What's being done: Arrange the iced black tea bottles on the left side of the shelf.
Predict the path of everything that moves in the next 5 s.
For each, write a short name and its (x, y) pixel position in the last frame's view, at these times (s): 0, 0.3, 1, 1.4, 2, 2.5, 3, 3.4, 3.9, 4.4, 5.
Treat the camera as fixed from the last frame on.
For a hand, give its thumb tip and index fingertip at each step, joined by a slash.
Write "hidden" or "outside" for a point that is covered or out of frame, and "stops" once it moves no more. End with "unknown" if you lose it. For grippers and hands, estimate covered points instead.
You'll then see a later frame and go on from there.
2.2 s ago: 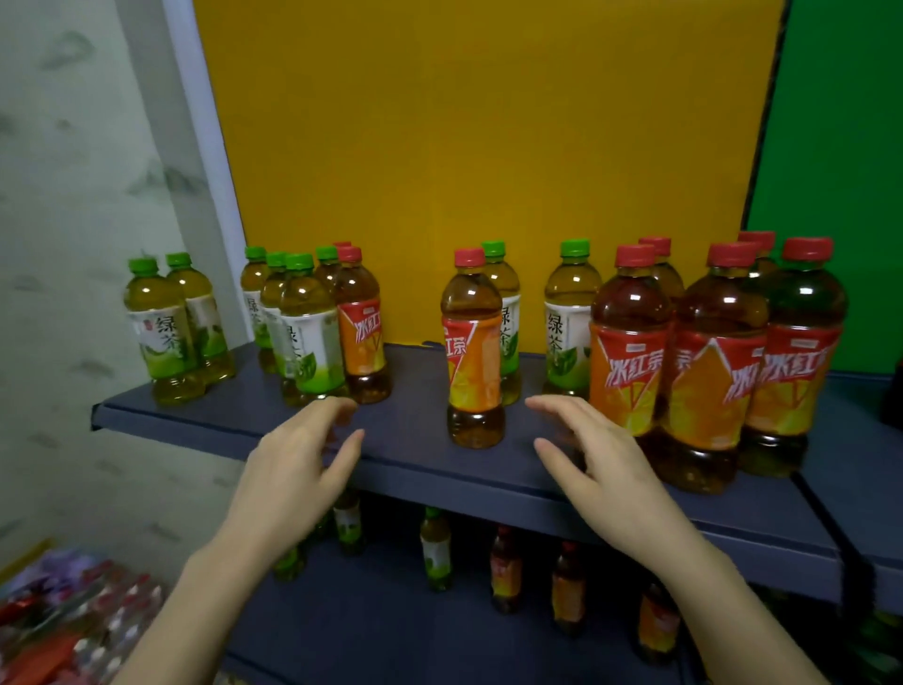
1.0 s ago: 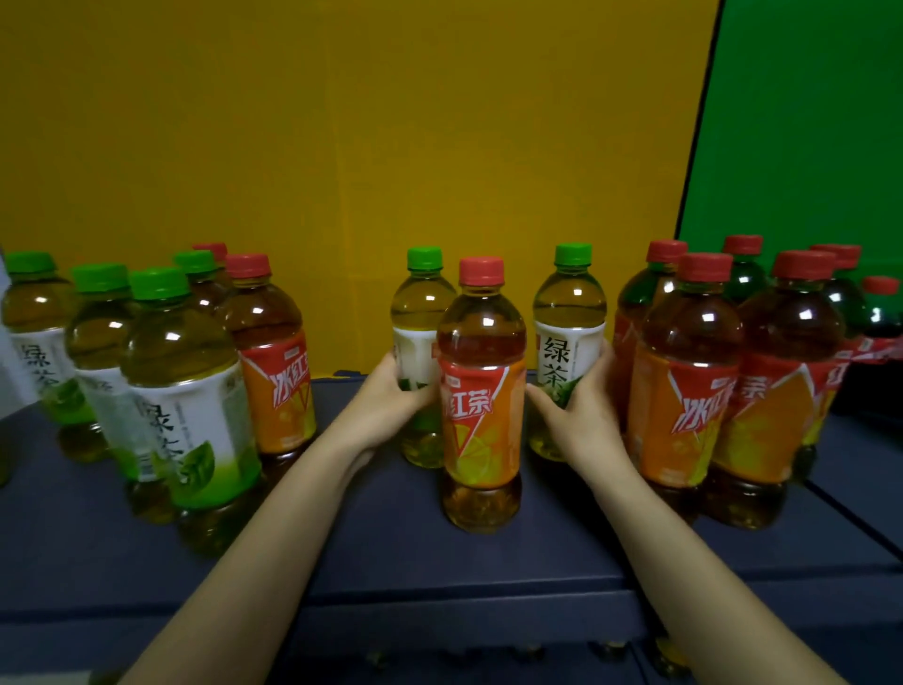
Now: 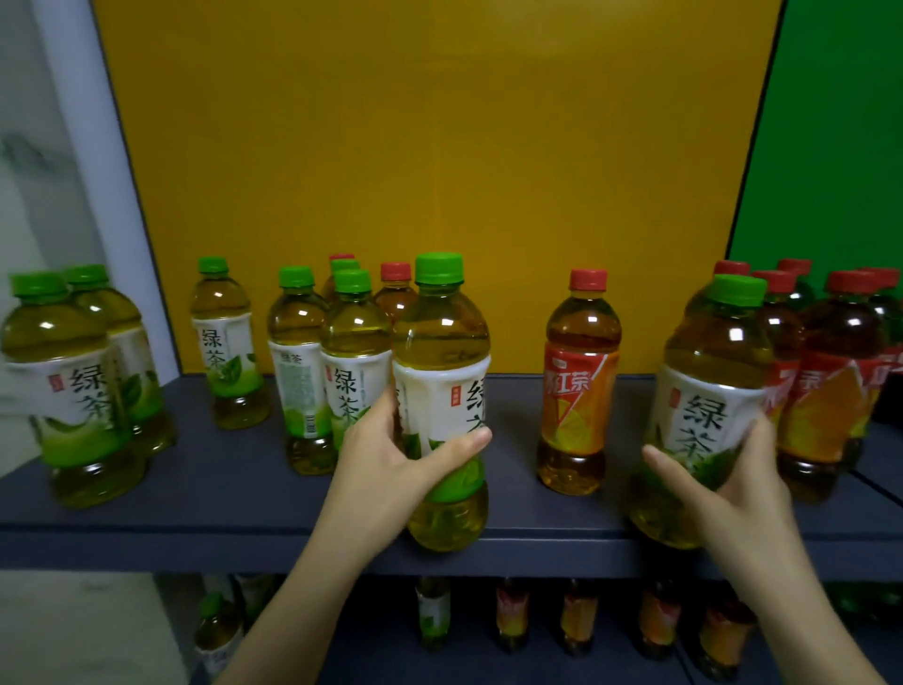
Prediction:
green tea bottle: (443, 403) (304, 426) (161, 392) (191, 375) (174, 368) stops
green tea bottle: (705, 412) (612, 420) (258, 392) (233, 390) (228, 381) stops
iced black tea bottle: (397, 299) (397, 299) (397, 299) (397, 299) (397, 299) (397, 299) (397, 299) (397, 299) (379, 326) (384, 321) (409, 203)
iced black tea bottle: (341, 260) (341, 260) (341, 260) (341, 260) (341, 260) (341, 260) (341, 260) (341, 260) (340, 280) (342, 249) (331, 57)
left hand: (483, 445)/(458, 393) (352, 475)/(325, 407) (196, 412)/(173, 377) (216, 397)/(176, 373) (187, 384)/(145, 334) (178, 291)/(184, 275) (294, 210)/(288, 203) (332, 278)/(344, 250) (335, 302)/(352, 280) (354, 237)/(355, 208) (345, 15)/outside
right hand: (642, 451)/(696, 394) (566, 481)/(602, 390) (203, 438)/(275, 364) (181, 431)/(265, 373) (204, 402)/(256, 352) (330, 353)/(310, 333) (404, 333)/(417, 294) (369, 355)/(401, 306) (383, 386)/(391, 336) (377, 353)/(414, 321) (397, 227)/(445, 182)

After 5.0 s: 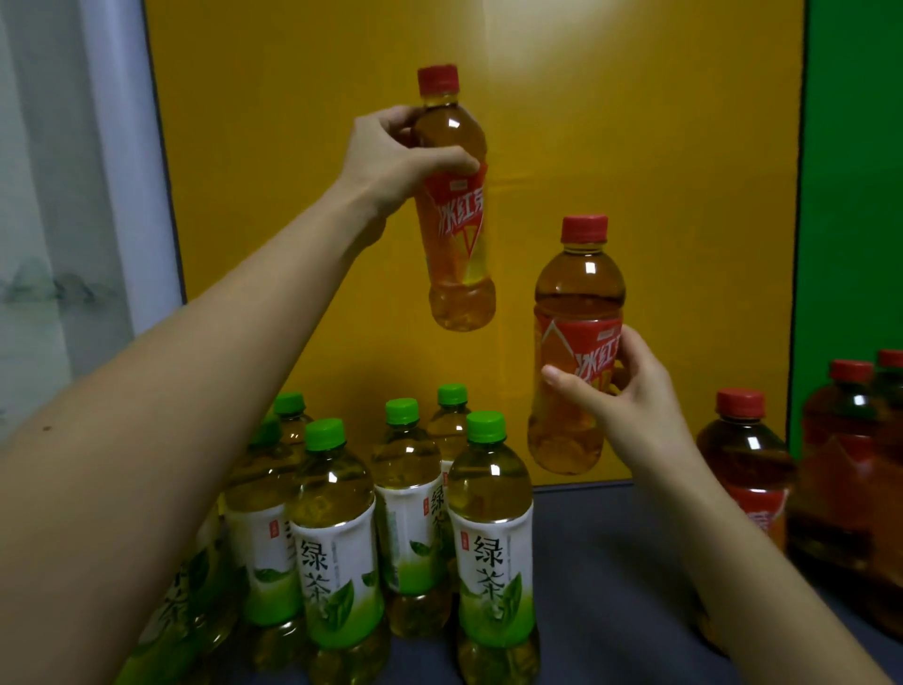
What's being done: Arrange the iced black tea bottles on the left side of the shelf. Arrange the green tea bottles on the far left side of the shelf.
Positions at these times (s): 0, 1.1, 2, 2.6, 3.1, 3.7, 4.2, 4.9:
green tea bottle: (491, 554) (491, 554) (491, 554) (491, 554) (508, 551) (576, 501) (565, 475) (576, 478)
green tea bottle: (450, 445) (450, 445) (450, 445) (450, 445) (450, 445) (450, 445) (463, 479) (491, 474)
iced black tea bottle: (576, 346) outside (832, 503) (803, 494) stops
iced black tea bottle: (453, 201) (800, 538) (726, 523) (726, 489) stops
left hand: (475, 165)/(458, 125) (829, 472)/(787, 413) (788, 495)/(669, 427) (756, 510)/(719, 470) (447, 608)/(468, 580) (514, 581)/(445, 508) (493, 535)/(460, 499) (520, 533)/(485, 487)
right hand: (548, 367)/(576, 311) outside (808, 532)/(836, 477) (831, 603)/(844, 519) (486, 641)/(505, 545) (557, 551)/(565, 491) (549, 522)/(561, 465) (545, 524)/(552, 461)

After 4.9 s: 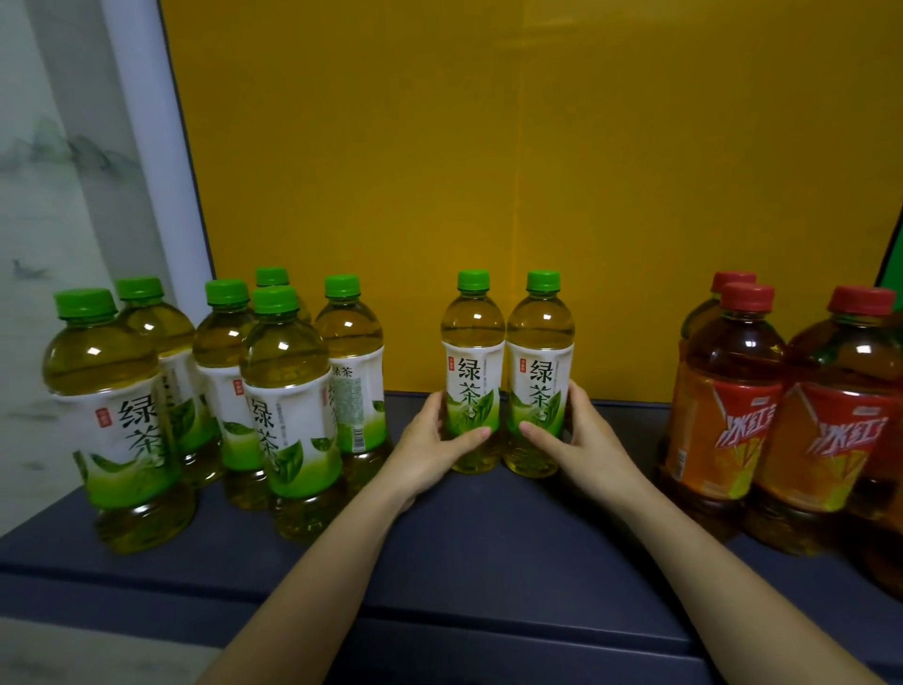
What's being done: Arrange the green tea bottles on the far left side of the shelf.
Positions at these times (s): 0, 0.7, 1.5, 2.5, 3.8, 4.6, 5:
green tea bottle: (234, 395) (234, 395) (234, 395) (234, 395) (234, 395) (239, 396) (335, 395)
green tea bottle: (292, 414) (292, 414) (300, 415) (456, 408) (474, 406) stops
green tea bottle: (116, 421) (116, 421) (116, 421) (116, 421) (116, 421) (147, 415) (251, 408)
green tea bottle: (353, 383) (354, 383) (387, 401) (570, 414) (559, 408) stops
green tea bottle: (538, 374) (514, 342) stops
green tea bottle: (473, 371) (459, 348) stops
left hand: (490, 430)/(467, 384) (313, 484)/(264, 443) (329, 497)/(294, 443) (495, 486)/(463, 431) (316, 484)/(318, 487) (162, 496)/(120, 439) (250, 491)/(231, 421)
right hand: (516, 424)/(539, 366) (332, 427)/(373, 356) (350, 462)/(387, 399) (552, 466)/(565, 407) (513, 465)/(504, 454) (218, 463)/(257, 395) (303, 450)/(346, 397)

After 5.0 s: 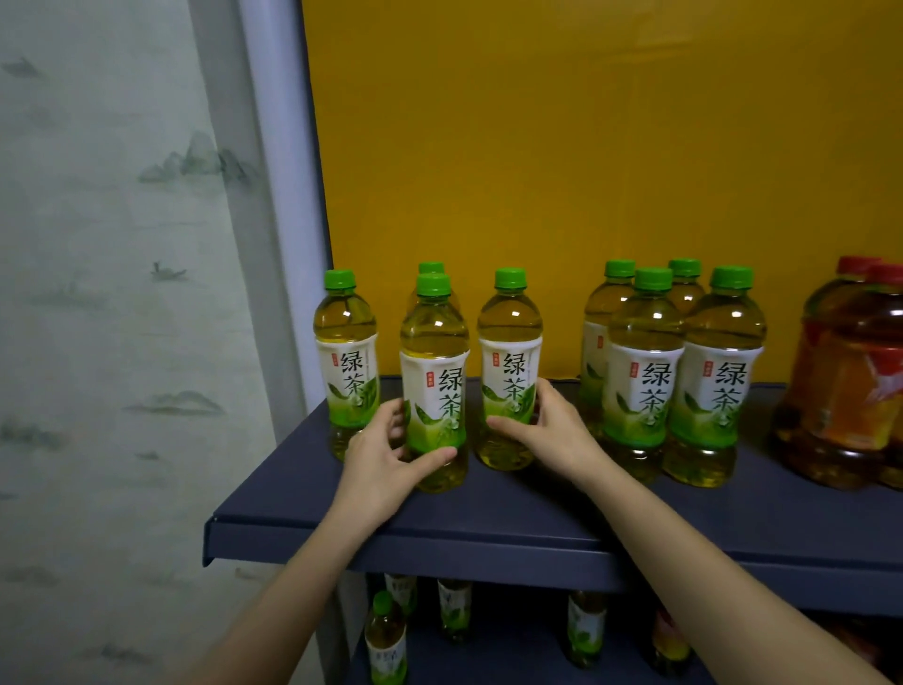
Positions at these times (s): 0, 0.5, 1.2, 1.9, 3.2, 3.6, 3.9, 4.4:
green tea bottle: (509, 370) (544, 357) (547, 352) (543, 296) stops
green tea bottle: (435, 383) (485, 358) (489, 351) (497, 295) stops
green tea bottle: (346, 364) (346, 364) (346, 364) (346, 364) (351, 372) (424, 377) (482, 375) (486, 372)
green tea bottle: (427, 273) (427, 273) (427, 273) (427, 273) (413, 361) (494, 372) (552, 373) (555, 372)
left hand: (451, 452)/(414, 395) (496, 416)/(470, 375) (495, 407)/(465, 367) (410, 410)/(406, 390) (370, 430)/(349, 388) (431, 443)/(425, 393) (484, 441)/(468, 396) (492, 436)/(479, 391)
right hand: (484, 418)/(505, 374) (519, 400)/(557, 360) (527, 391)/(562, 352) (502, 419)/(516, 365) (387, 403)/(432, 357) (466, 421)/(497, 369) (521, 425)/(551, 374) (527, 420)/(558, 374)

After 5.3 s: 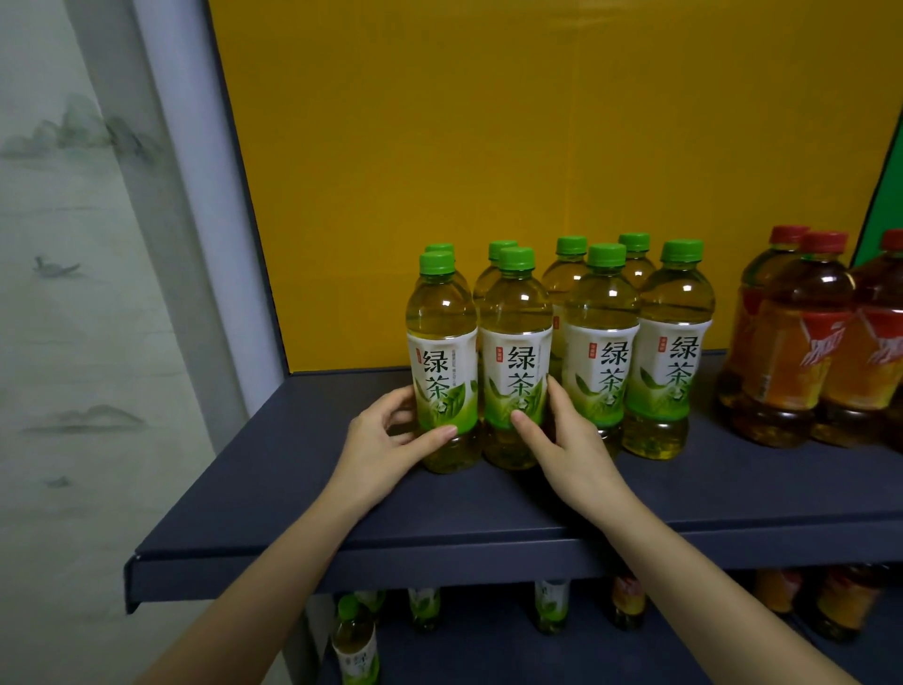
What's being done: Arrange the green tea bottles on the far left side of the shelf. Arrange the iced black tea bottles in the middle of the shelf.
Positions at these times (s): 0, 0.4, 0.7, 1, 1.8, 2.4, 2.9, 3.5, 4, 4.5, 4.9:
iced black tea bottle: hidden hidden outside outside outside outside outside outside (881, 309) outside outside
left hand: (450, 431)/(433, 384) (427, 421)/(419, 415) (539, 459)/(524, 466) (831, 525)/(786, 523) outside outside outside outside/(853, 315) outside/(837, 316) outside outside
right hand: (511, 408)/(518, 363) (552, 431)/(546, 404) (729, 472)/(713, 454) outside outside outside outside outside outside outside outside/(883, 319)

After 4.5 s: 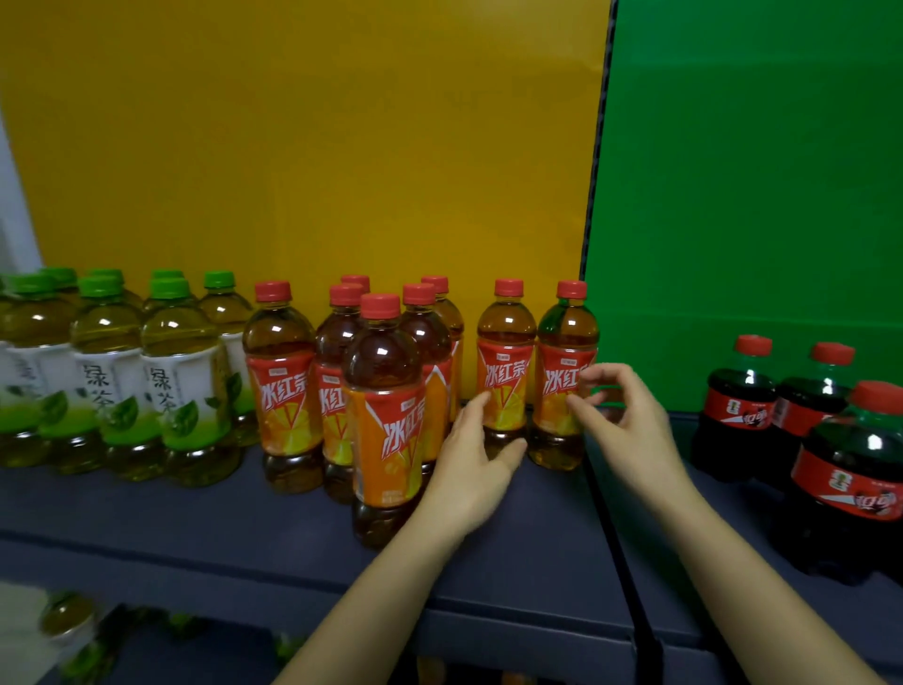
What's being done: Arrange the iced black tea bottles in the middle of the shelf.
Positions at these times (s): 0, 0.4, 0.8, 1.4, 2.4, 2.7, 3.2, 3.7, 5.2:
iced black tea bottle: (356, 284) (356, 284) (356, 284) (356, 284) (356, 284) (356, 284) (356, 284) (356, 284) (384, 357)
iced black tea bottle: (384, 419) (384, 419) (381, 422) (373, 426) (497, 397) stops
iced black tea bottle: (426, 381) (426, 381) (427, 390) (452, 408) (570, 402) stops
iced black tea bottle: (444, 332) (444, 332) (444, 332) (444, 332) (444, 332) (444, 332) (444, 332) (444, 332) (423, 364)
left hand: (523, 436)/(500, 382) (417, 460)/(361, 402) (411, 472)/(368, 421) (388, 481)/(368, 424) (502, 444)/(494, 392) (502, 445)/(488, 393) (429, 446)/(413, 393) (390, 435)/(359, 376) (406, 388)/(358, 367)
right hand: (566, 396)/(577, 374) (437, 429)/(446, 379) (406, 447)/(417, 395) (419, 461)/(440, 396) (527, 445)/(559, 399) (525, 447)/(559, 395) (546, 449)/(552, 412) (395, 424)/(421, 364) (421, 399)/(463, 380)

